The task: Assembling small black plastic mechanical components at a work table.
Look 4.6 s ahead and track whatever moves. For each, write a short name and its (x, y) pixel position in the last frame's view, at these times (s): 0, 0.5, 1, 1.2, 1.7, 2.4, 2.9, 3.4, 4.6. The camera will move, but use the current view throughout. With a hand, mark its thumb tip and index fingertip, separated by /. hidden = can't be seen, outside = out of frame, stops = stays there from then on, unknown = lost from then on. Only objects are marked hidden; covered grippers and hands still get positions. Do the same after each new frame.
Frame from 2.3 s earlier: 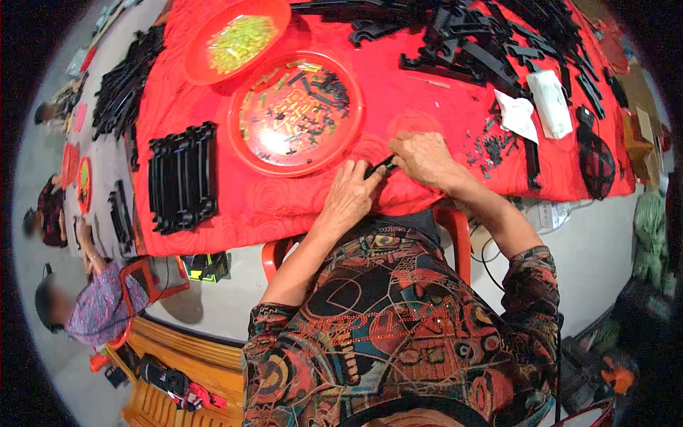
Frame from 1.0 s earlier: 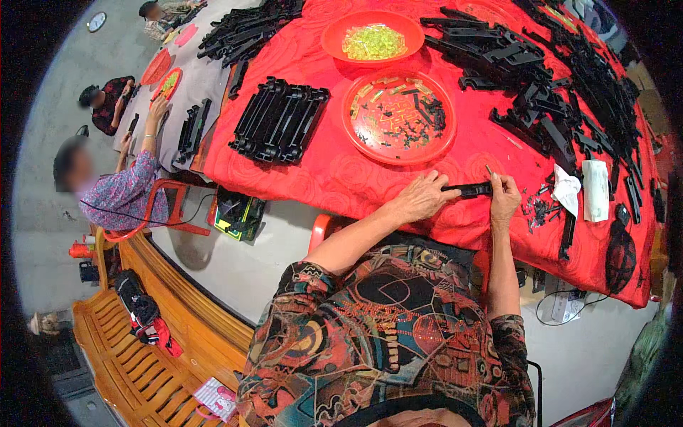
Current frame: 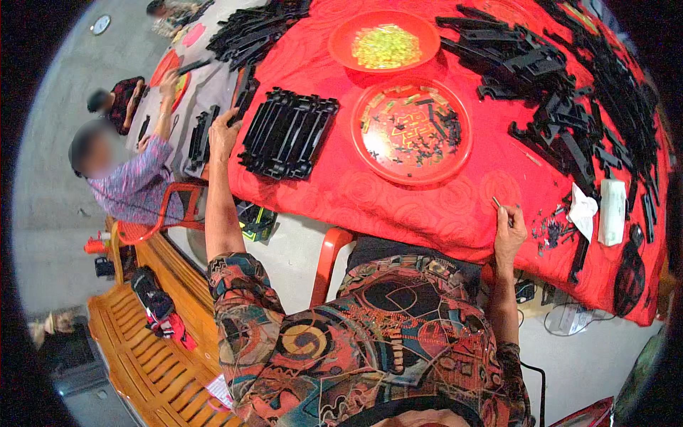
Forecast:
black plastic level housing: (239, 109) (262, 125) stops
black plastic level housing: hidden hidden hidden hidden (504, 84) (447, 199) (447, 196) (432, 199) (435, 199)
thin metal rod tool: (497, 203) (494, 208) (491, 207) (488, 208) (497, 212) (508, 207) (484, 198) (485, 204) (495, 199)
left hand: (238, 122)/(236, 110) (245, 110)/(242, 112) (450, 83)/(444, 77) (510, 77)/(502, 58) (487, 73)/(493, 71) (412, 197)/(417, 190) (412, 196)/(407, 192) (422, 139)/(415, 138) (425, 129)/(421, 127)
right hand: (502, 208)/(503, 209) (497, 212)/(500, 211) (495, 212)/(498, 213) (492, 213)/(497, 214) (499, 213)/(501, 214) (510, 210)/(508, 212) (483, 200)/(489, 184) (477, 205)/(483, 196) (495, 204)/(494, 197)

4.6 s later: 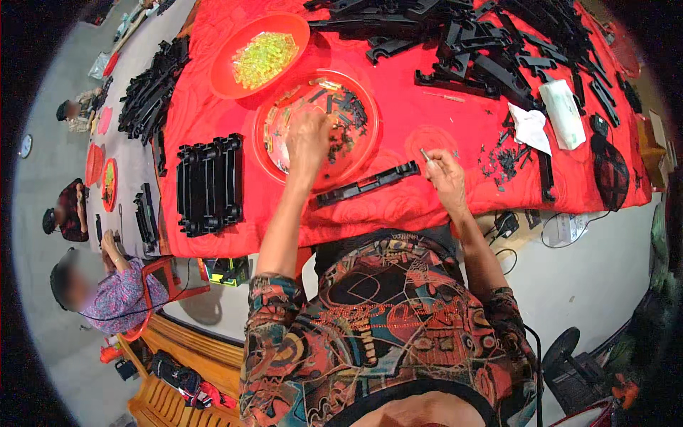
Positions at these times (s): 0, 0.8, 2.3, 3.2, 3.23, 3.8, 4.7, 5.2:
black plastic level housing: (366, 185) (374, 181) (384, 196) (391, 212) (391, 212) (402, 208) stops
thin metal rod tool: (427, 157) (419, 171) (409, 185) (390, 202) (390, 201) (394, 194) (395, 189) (397, 189)
left hand: (327, 123)/(323, 123) (361, 185)/(354, 179) (367, 206)/(362, 197) (379, 218)/(377, 210) (379, 217)/(377, 210) (385, 216)/(387, 207) stops
right hand: (429, 163)/(426, 156) (424, 178)/(425, 175) (407, 193)/(406, 170) (405, 215)/(396, 205) (405, 215)/(396, 205) (411, 213)/(401, 207) stops

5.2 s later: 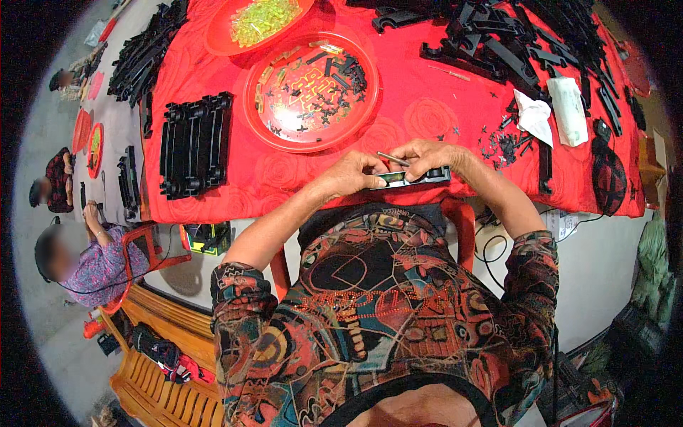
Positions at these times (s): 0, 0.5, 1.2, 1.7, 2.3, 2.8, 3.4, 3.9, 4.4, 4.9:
black plastic level housing: (397, 178) (397, 178) (390, 164) stops
thin metal rod tool: (393, 159) (390, 165) (420, 126) (408, 161) (395, 161) (394, 158) (401, 155) (408, 156) (400, 157) (393, 165)
left hand: (382, 186)/(385, 180) (382, 182)/(384, 175) (380, 170)/(376, 153) (361, 176)/(375, 163) (365, 175)/(373, 164) (365, 177)/(374, 162) (368, 177)/(375, 164) (369, 176)/(375, 165) (370, 175)/(375, 166) (372, 177)/(378, 170)
right hand: (407, 181)/(399, 176) (402, 183)/(399, 176) (434, 133)/(432, 127) (416, 163)/(416, 154) (394, 163)/(395, 156) (391, 161)/(392, 156) (398, 156)/(400, 152) (405, 156)/(409, 154) (396, 158)/(400, 156) (389, 166)/(394, 163)

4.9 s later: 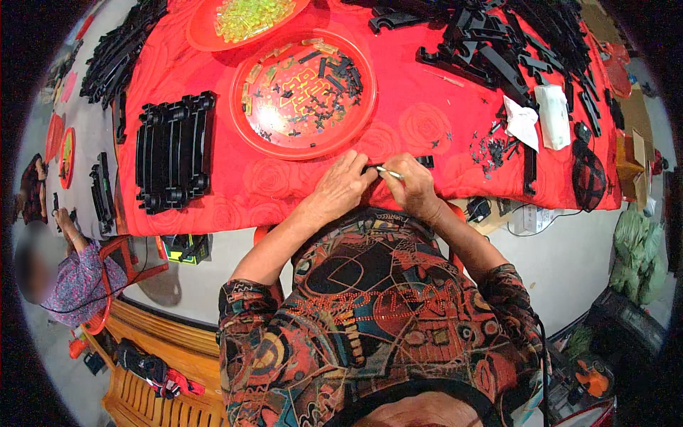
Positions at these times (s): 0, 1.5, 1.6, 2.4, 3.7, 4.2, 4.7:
black plastic level housing: (382, 170) (382, 159) (381, 159) (382, 161) (401, 176) (419, 180) (386, 167)
thin metal rod tool: (388, 172) (415, 170) (415, 167) (412, 164) (446, 187) (453, 196) (421, 161)
small yellow-green bubble vial: hidden (392, 149) (392, 148) (392, 148) (392, 206) hidden hidden
left hand: (365, 183)/(371, 176) (358, 163)/(388, 160) (358, 161)/(390, 160) (359, 158)/(391, 158) (362, 199)/(394, 195) (382, 207)/(389, 186) (358, 185)/(368, 172)
right hand: (385, 173)/(389, 170) (404, 144)/(404, 152) (402, 144)/(403, 154) (402, 147)/(400, 158) (472, 166)/(432, 170) (474, 178)/(453, 176) (460, 144)/(435, 156)

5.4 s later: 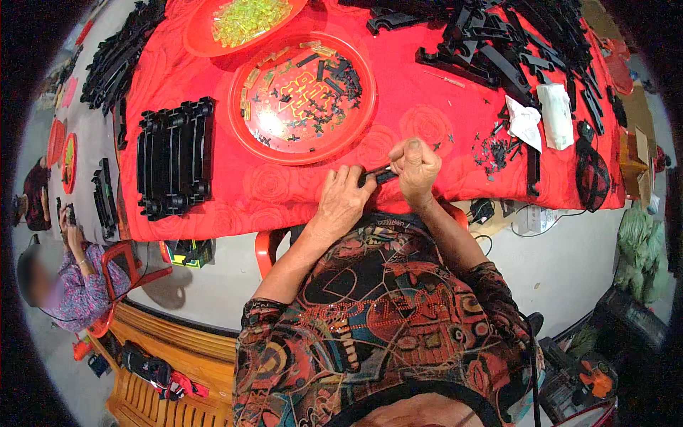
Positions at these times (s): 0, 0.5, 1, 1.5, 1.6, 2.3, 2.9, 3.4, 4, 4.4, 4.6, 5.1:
black plastic level housing: (378, 176) (379, 175) (378, 176) (377, 158) stops
thin metal rod tool: (392, 170) (390, 169) (377, 173) (409, 158) (420, 155) (423, 195) (424, 199) (440, 168) hidden hidden hidden hidden
left hand: (362, 191)/(370, 177) (363, 189)/(369, 176) (365, 193)/(370, 181) (364, 177)/(374, 159) (365, 173)/(374, 156) (287, 68)/(286, 64) (300, 60)/(298, 55) (348, 107)/(351, 103) (361, 179)/(362, 164) (354, 174)/(357, 164) (355, 175)/(358, 168) (355, 176)/(369, 160)
right hand: (413, 141)/(394, 157) (411, 141)/(393, 156) (394, 152)/(380, 165) (430, 145)/(414, 151) (440, 144)/(426, 145) (433, 164)/(427, 169) (430, 166)/(426, 172) (416, 155)/(417, 151) (402, 159)/(403, 164) (391, 151)/(397, 155) stops

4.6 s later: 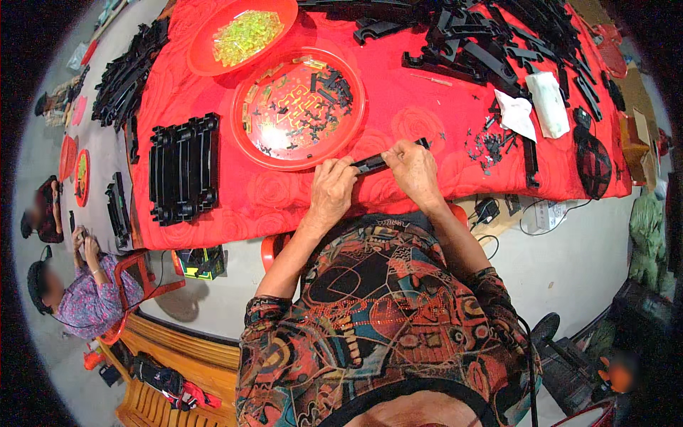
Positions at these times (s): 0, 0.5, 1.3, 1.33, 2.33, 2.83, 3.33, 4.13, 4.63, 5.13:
left hand: (353, 178)/(354, 171) (353, 179)/(364, 163) stops
right hand: (385, 154)/(395, 158) (385, 154)/(396, 156) (384, 155)/(393, 159) (384, 155)/(393, 159) (386, 156)/(397, 159) (384, 158)/(397, 161) (387, 155)/(396, 160) (433, 119)/(407, 129) (429, 117)/(404, 130) (420, 116)/(400, 135)

